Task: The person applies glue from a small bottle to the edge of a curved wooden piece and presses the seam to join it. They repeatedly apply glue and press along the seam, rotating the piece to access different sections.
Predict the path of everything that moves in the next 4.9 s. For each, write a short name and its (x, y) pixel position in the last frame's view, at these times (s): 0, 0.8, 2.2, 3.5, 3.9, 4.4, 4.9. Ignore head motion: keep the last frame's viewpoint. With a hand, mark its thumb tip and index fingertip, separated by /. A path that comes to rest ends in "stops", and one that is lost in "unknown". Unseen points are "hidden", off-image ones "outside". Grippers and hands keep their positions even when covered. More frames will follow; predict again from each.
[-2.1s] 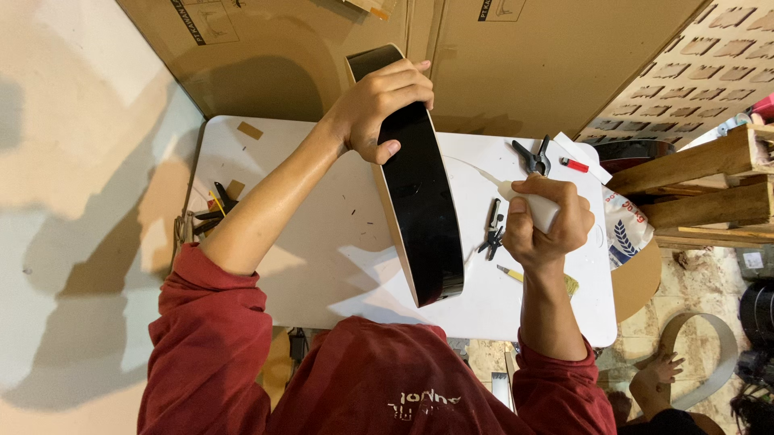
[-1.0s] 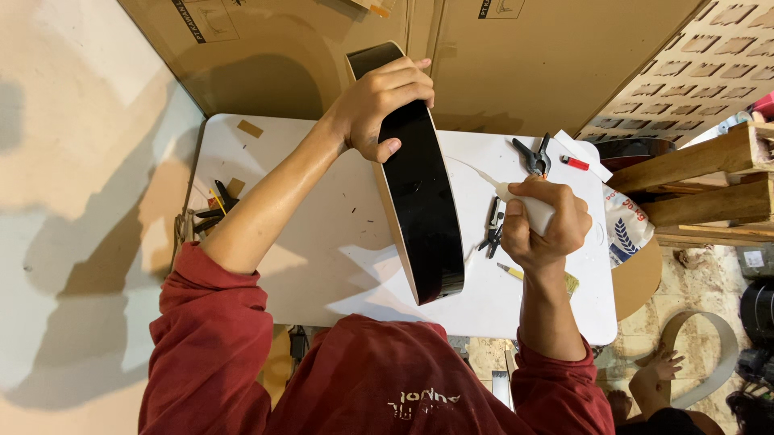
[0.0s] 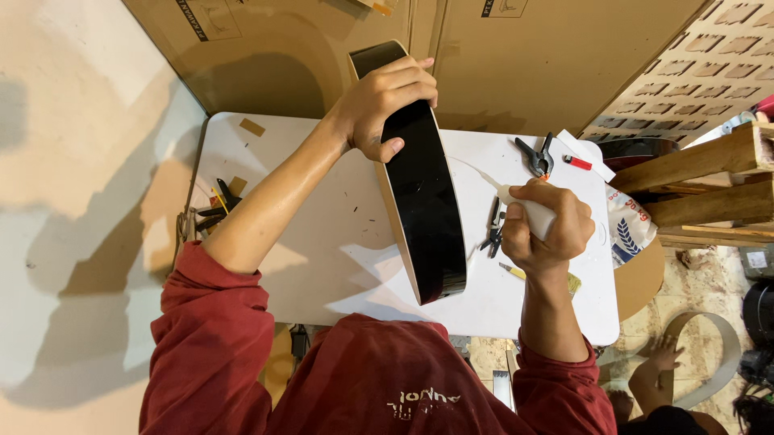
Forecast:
white glue bottle with long nozzle: (532, 210) (531, 215) (561, 290) (525, 246) (518, 239) (518, 241) (534, 246)
left hand: (406, 142)/(430, 110) (404, 143)/(429, 110) (410, 143)/(433, 110) (413, 150)/(437, 116) (411, 145)/(435, 115) (412, 146)/(436, 116) (413, 160)/(454, 113)
right hand: (520, 205)/(522, 190) (517, 206)/(520, 195) (565, 291)/(561, 290) (510, 243)/(516, 231) (505, 234)/(513, 226) (503, 231)/(514, 224) (526, 241)/(530, 229)

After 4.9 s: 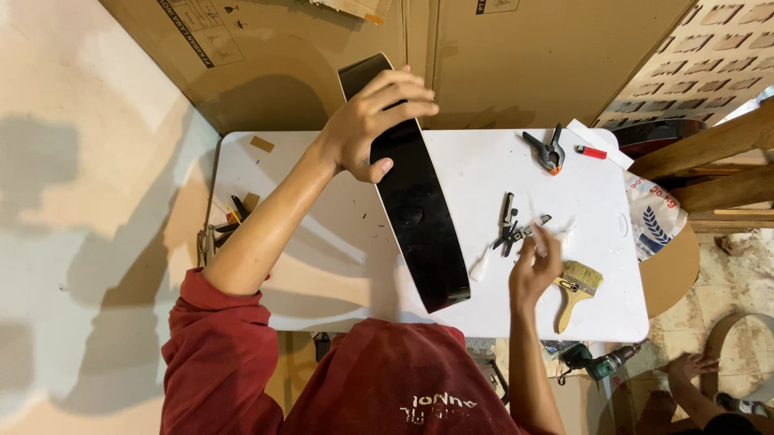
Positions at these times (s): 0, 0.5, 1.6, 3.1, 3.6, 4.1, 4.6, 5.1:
black-sided oval wooden piece: (409, 190) (414, 192) (393, 201) (414, 188) (397, 192) (379, 199) (381, 200) (385, 196)
white glue bottle with long nozzle: (539, 242) (521, 273) stops
left hand: (393, 165)/(434, 114) (393, 164)/(420, 94) (381, 206)/(412, 154) (392, 168)/(423, 105) (378, 162)/(400, 114) (345, 183)/(367, 126) (346, 192)/(373, 133) (346, 197)/(371, 150)
right hand: (533, 237)/(536, 224) (500, 280)/(504, 266) (461, 224)/(456, 213) (426, 107)/(424, 94) (402, 114)/(400, 99) (373, 130)/(372, 115) (378, 136)/(378, 125) (381, 141)/(381, 132)

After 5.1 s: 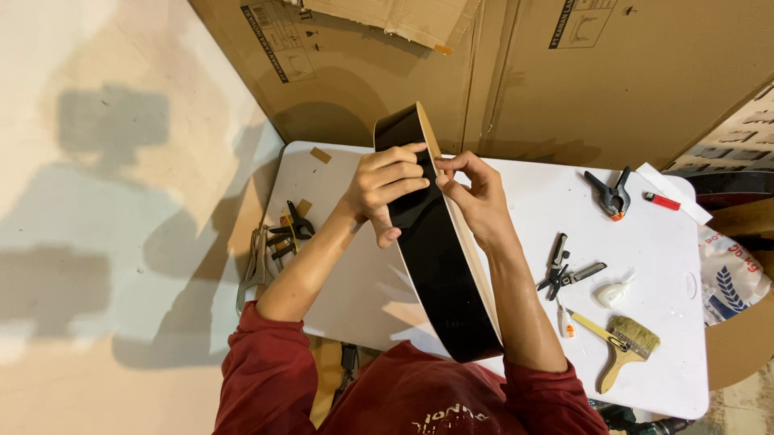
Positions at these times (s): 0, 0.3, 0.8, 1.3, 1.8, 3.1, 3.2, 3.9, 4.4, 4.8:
black-sided oval wooden piece: (435, 236) (440, 236) (448, 238) (460, 240) (474, 245) (478, 254) (477, 255) (477, 260) (471, 251) (479, 250)
white glue bottle with long nozzle: (566, 321) (566, 321) (566, 321) (566, 321) hidden (571, 300) (575, 292) (574, 243) (531, 201) (544, 201)
left hand: (398, 237)/(429, 190) (406, 244)/(432, 192) (422, 234)/(459, 173) (442, 239)/(478, 178) (449, 226)/(485, 167) (451, 241)/(500, 184) (452, 243)/(500, 186) (456, 254)/(504, 197) (461, 256)/(498, 197) (477, 193)/(501, 156)
right hand: (438, 179)/(439, 170) (443, 178)/(444, 171) (458, 180)/(459, 173) (471, 183)/(476, 179) (577, 230)/(568, 236) (553, 293)/(569, 284) (555, 282)/(570, 276) (542, 232)/(545, 226) (493, 198)/(511, 189) (501, 214)/(513, 192)

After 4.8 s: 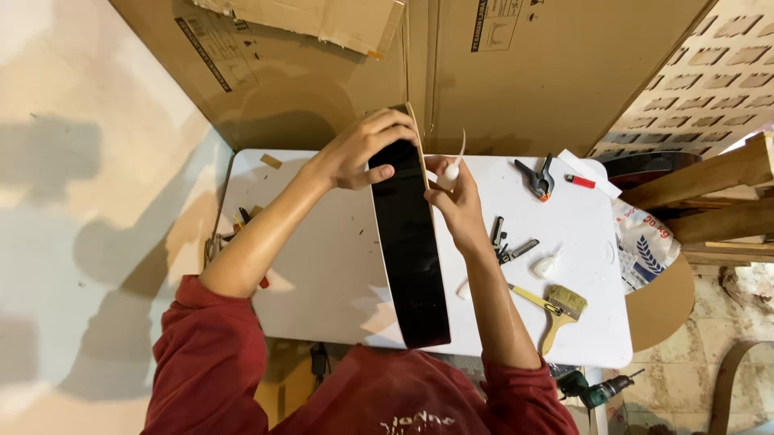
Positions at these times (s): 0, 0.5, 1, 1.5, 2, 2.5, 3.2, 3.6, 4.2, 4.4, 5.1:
black-sided oval wooden piece: (406, 227) (440, 240) (433, 215) (434, 214) (428, 205) (430, 206) (435, 204) (432, 204) (430, 203) (430, 200) (442, 193)
white glue bottle with long nozzle: (449, 175) (466, 169) (483, 164) (500, 158) (482, 138) (482, 151) (482, 155) (474, 158) (468, 165) (465, 167) (491, 136)
left hand: (395, 174)/(417, 142) (453, 221)/(464, 174) (449, 203)/(458, 163) (433, 192)/(444, 147) (432, 187)/(441, 147) (435, 203)/(439, 156) (448, 196)/(442, 159) (444, 188)/(440, 163) (430, 197)/(434, 173) (432, 196)/(434, 172) (436, 183)/(444, 164)
right hand: (423, 193)/(433, 174) (480, 311)/(478, 310) (462, 282)/(467, 280) (460, 157)/(460, 147) (441, 143)/(442, 131) (444, 159)/(443, 149) (443, 163)/(443, 155) (436, 169)/(437, 163) (431, 178)/(432, 171) (429, 179)/(430, 173) (459, 136)/(452, 152)

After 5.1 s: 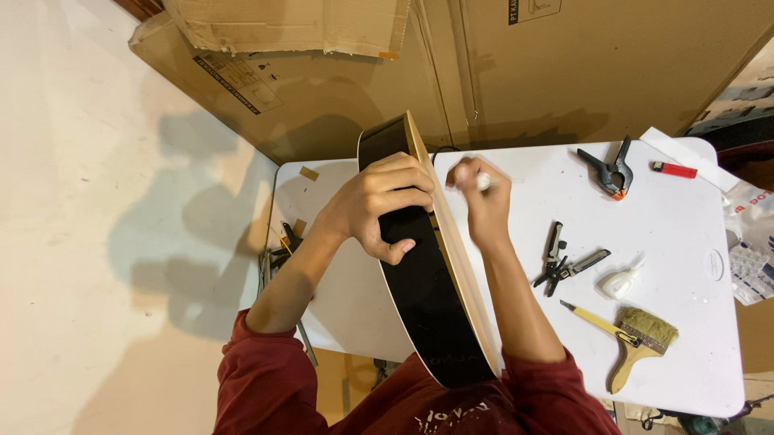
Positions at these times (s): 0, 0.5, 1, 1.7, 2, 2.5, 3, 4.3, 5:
black-sided oval wooden piece: (426, 254) (426, 257) (433, 278) (442, 289) (434, 286) (434, 274) (433, 254) (434, 248) (431, 245)
white glue bottle with long nozzle: (483, 181) (448, 148) (474, 227) (508, 245) (504, 289) (502, 271) (504, 240) (501, 251) (496, 253)
left hand: (415, 244)/(430, 214) (397, 190)/(421, 160) (418, 288)/(448, 234) outside/(488, 369) outside/(474, 406) (454, 286)/(456, 257) (451, 273)/(458, 242) (445, 278)/(449, 251) (434, 274)/(422, 242)
right hand: (458, 168)/(456, 184) (429, 141)/(435, 154) (451, 227)/(460, 227) (480, 257)/(495, 238) (483, 310)/(491, 286) (463, 286)/(487, 269) (466, 239)/(492, 238) (466, 241)/(484, 256) (460, 242)/(481, 261)

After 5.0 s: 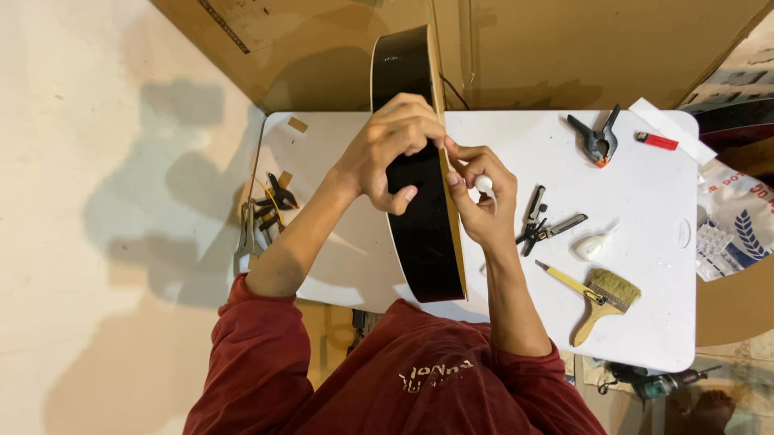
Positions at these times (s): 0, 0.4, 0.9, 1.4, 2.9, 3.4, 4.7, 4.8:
black-sided oval wooden piece: (420, 169) (418, 170) (416, 166) (418, 158) (416, 171) (427, 159) (446, 124) (443, 122)
white glue bottle with long nozzle: (483, 185) (477, 191) (476, 186) (478, 178) (485, 168) (540, 158) (563, 89) (551, 86)
left hand: (421, 193)/(412, 162) (414, 192)/(402, 162) (409, 189)/(397, 162) (408, 185)/(399, 159) (422, 176)/(443, 134) (427, 105)/(437, 86) (472, 51)/(467, 35) (479, 81)/(475, 47)
right hand: (448, 172)/(467, 193) (443, 175)/(462, 198) (444, 170)/(461, 193) (448, 163)/(463, 188) (446, 161)/(472, 176) (517, 153)/(521, 156) (525, 91)/(548, 93) (516, 88)/(537, 89)

